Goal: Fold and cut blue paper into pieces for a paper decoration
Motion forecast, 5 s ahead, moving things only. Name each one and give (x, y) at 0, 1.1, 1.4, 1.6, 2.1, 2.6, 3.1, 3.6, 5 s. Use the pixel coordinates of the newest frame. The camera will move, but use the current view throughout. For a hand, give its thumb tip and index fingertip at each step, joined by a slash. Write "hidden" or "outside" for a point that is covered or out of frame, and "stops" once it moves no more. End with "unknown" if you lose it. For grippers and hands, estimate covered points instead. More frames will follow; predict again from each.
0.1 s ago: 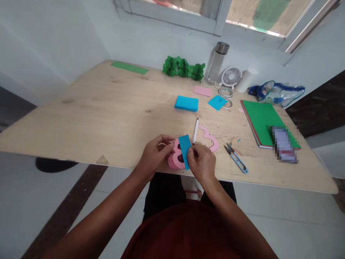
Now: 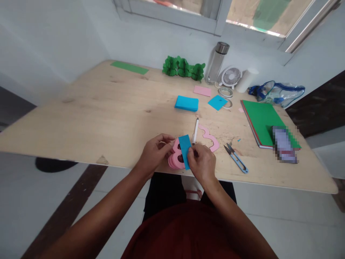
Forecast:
left hand: (178, 144)/(176, 142) (182, 148)/(186, 143) (181, 150)/(182, 141) (179, 154)/(179, 142) (177, 153)/(172, 143) stops

